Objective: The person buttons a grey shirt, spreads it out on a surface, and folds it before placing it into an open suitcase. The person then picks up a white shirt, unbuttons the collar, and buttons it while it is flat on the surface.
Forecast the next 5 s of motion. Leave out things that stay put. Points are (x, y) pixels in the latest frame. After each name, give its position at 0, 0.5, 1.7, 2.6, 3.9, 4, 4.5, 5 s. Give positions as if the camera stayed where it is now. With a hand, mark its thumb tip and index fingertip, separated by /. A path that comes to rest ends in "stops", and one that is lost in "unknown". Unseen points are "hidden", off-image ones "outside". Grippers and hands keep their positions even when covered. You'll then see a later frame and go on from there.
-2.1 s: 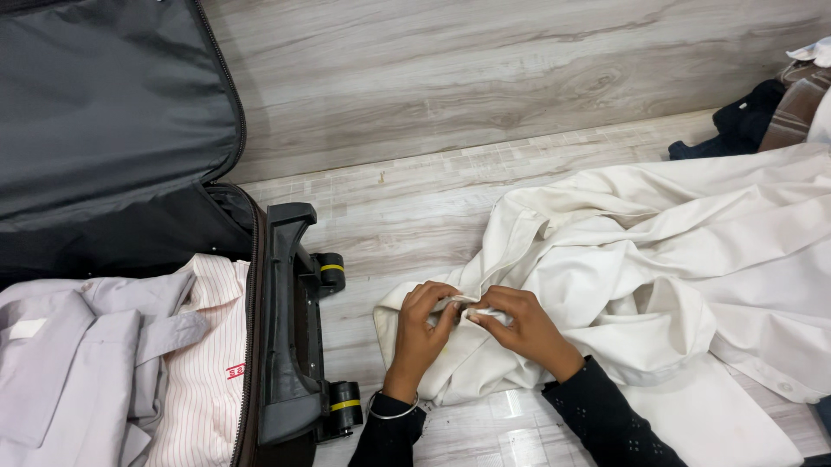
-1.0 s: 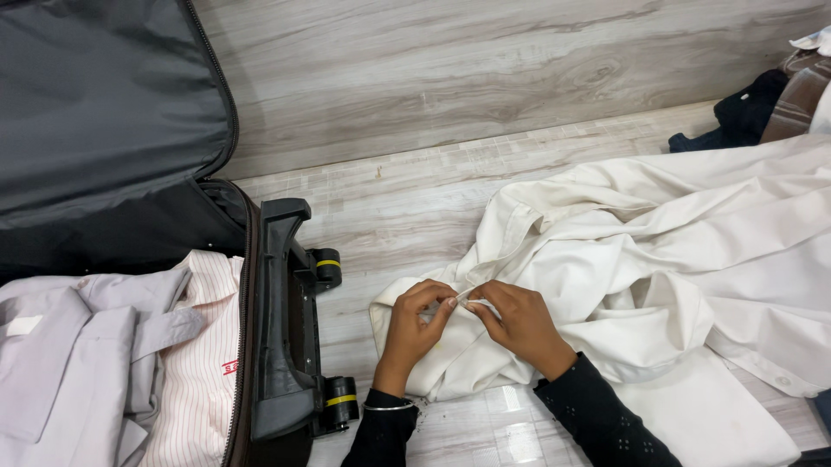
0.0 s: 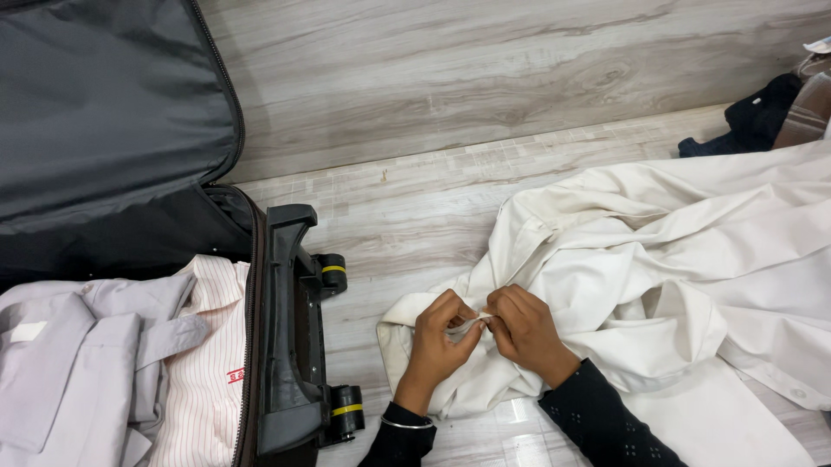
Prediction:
white button-up shirt: (630, 278) (629, 282) (638, 284) (641, 283) (648, 286) (646, 285) (639, 283) (639, 283)
left hand: (484, 322)/(471, 318) (482, 313)/(475, 311) (483, 324)/(481, 321) (466, 334)/(473, 324) (489, 291)/(481, 273) (484, 298)/(475, 290) (464, 285)/(460, 286) (482, 305)/(477, 303)

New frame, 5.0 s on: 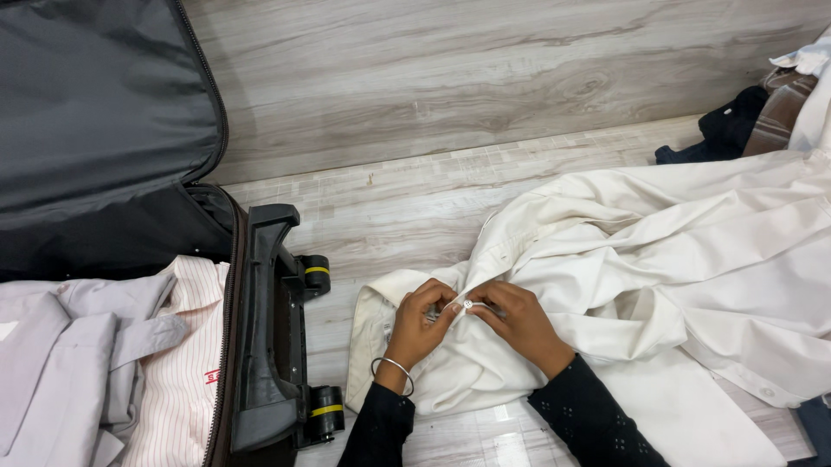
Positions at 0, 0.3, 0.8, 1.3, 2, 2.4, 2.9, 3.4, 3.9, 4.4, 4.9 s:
white button-up shirt: (610, 282) (611, 282) (609, 283) (609, 282) (611, 286) (610, 283) (608, 282) (593, 290) (590, 296) (584, 295) (590, 291)
left hand: (460, 304)/(455, 303) (461, 303)/(457, 299) (460, 303)/(457, 301) (456, 302)/(458, 300) (463, 313)/(463, 306) (463, 312)/(458, 311) (459, 310)/(465, 300) (405, 281)/(413, 271) (386, 290)/(390, 287) (388, 289)/(392, 286) (401, 283)/(401, 277)

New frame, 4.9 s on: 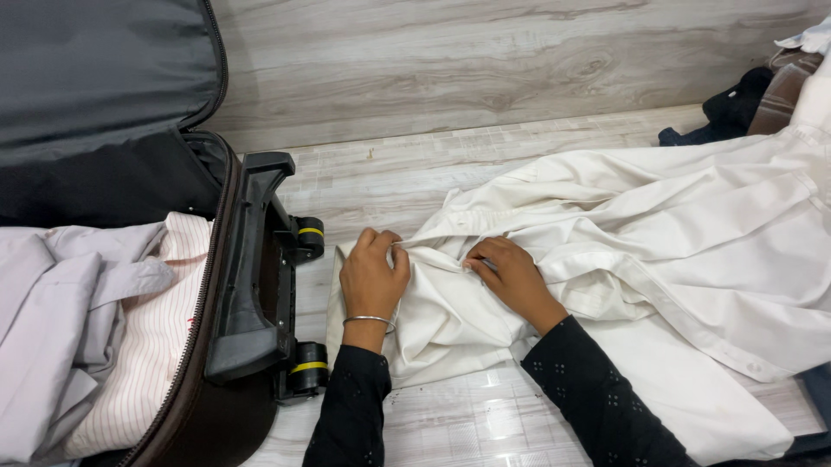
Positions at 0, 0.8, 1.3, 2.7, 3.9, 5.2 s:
left hand: (399, 246)/(399, 241) (466, 239)/(465, 239) (473, 248)/(470, 238) (471, 248)/(473, 240) (470, 256)/(471, 246) (479, 257)/(477, 247)
right hand: (466, 263)/(471, 262) (477, 247)/(478, 241) (478, 248)/(481, 244) (483, 250)/(485, 238) (477, 257)/(478, 238) (492, 251)/(492, 245)

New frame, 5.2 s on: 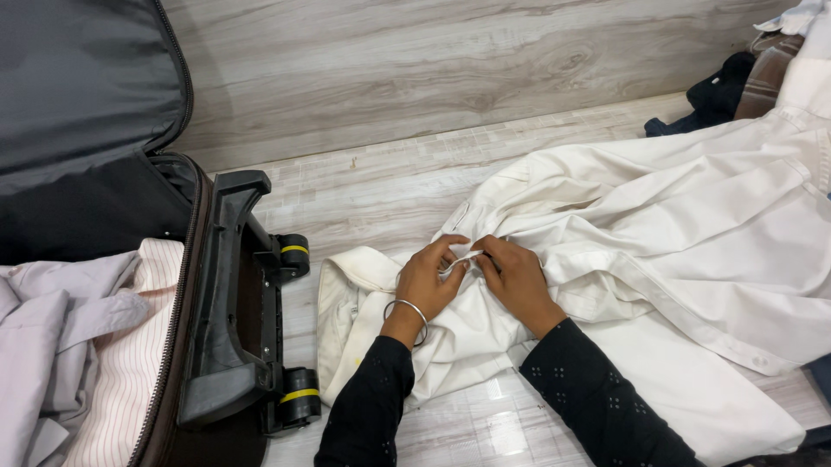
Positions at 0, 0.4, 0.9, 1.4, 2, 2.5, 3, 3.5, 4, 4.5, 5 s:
left hand: (466, 264)/(464, 254) (463, 259)/(465, 252) (405, 233)/(404, 235) (414, 246)/(412, 231) (448, 225)/(455, 224) (455, 205)/(453, 206) (471, 225)/(468, 225) (474, 237)/(474, 236) (474, 242)/(475, 247) (477, 247)/(475, 242) (478, 251)/(485, 236)
right hand: (478, 257)/(478, 251) (473, 253)/(475, 239) (483, 254)/(484, 247) (485, 256)/(483, 244) (488, 257)/(484, 250) (484, 252)/(484, 241) (478, 252)/(485, 241) (485, 247)/(494, 240) stops

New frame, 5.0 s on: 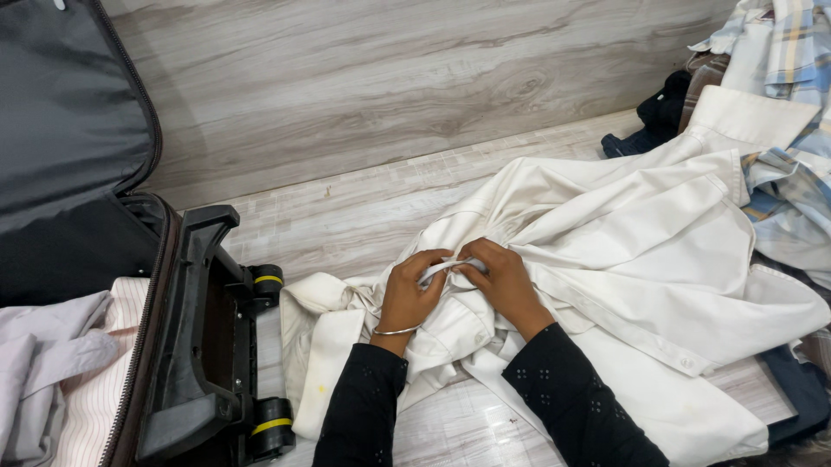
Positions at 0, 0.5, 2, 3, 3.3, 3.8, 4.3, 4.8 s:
white button-up shirt: (549, 272) (548, 271) (546, 274) (539, 278) (532, 277) (536, 278) stops
left hand: (443, 269)/(449, 254) (447, 272)/(452, 258) (395, 255)/(403, 247) (372, 255)/(377, 255) (371, 254)/(374, 252) (382, 261)/(389, 242) (384, 263)/(391, 249) (418, 240)/(422, 228)
right hand: (456, 269)/(465, 259) (459, 268)/(463, 259) (473, 256)/(468, 240) (466, 271)/(472, 261) (458, 270)/(465, 260) (458, 274)/(464, 270) (460, 276)/(460, 270) (460, 285)/(463, 279)

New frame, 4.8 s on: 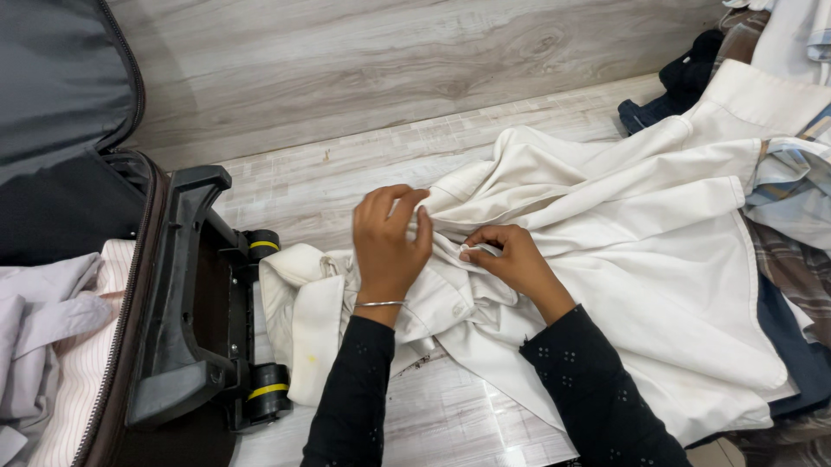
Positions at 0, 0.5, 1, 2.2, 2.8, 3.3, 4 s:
left hand: (423, 210)/(427, 196) (456, 225)/(455, 218) (456, 235)/(458, 228) (461, 245)/(462, 234) (462, 244)/(471, 227) (461, 247)/(467, 234) (388, 228)/(393, 226)
right hand: (463, 258)/(465, 252) (466, 245)/(474, 235) (469, 243)/(478, 236) (476, 241)/(487, 240) (478, 240)/(477, 234) (473, 241)/(467, 232) (512, 238)/(503, 221)

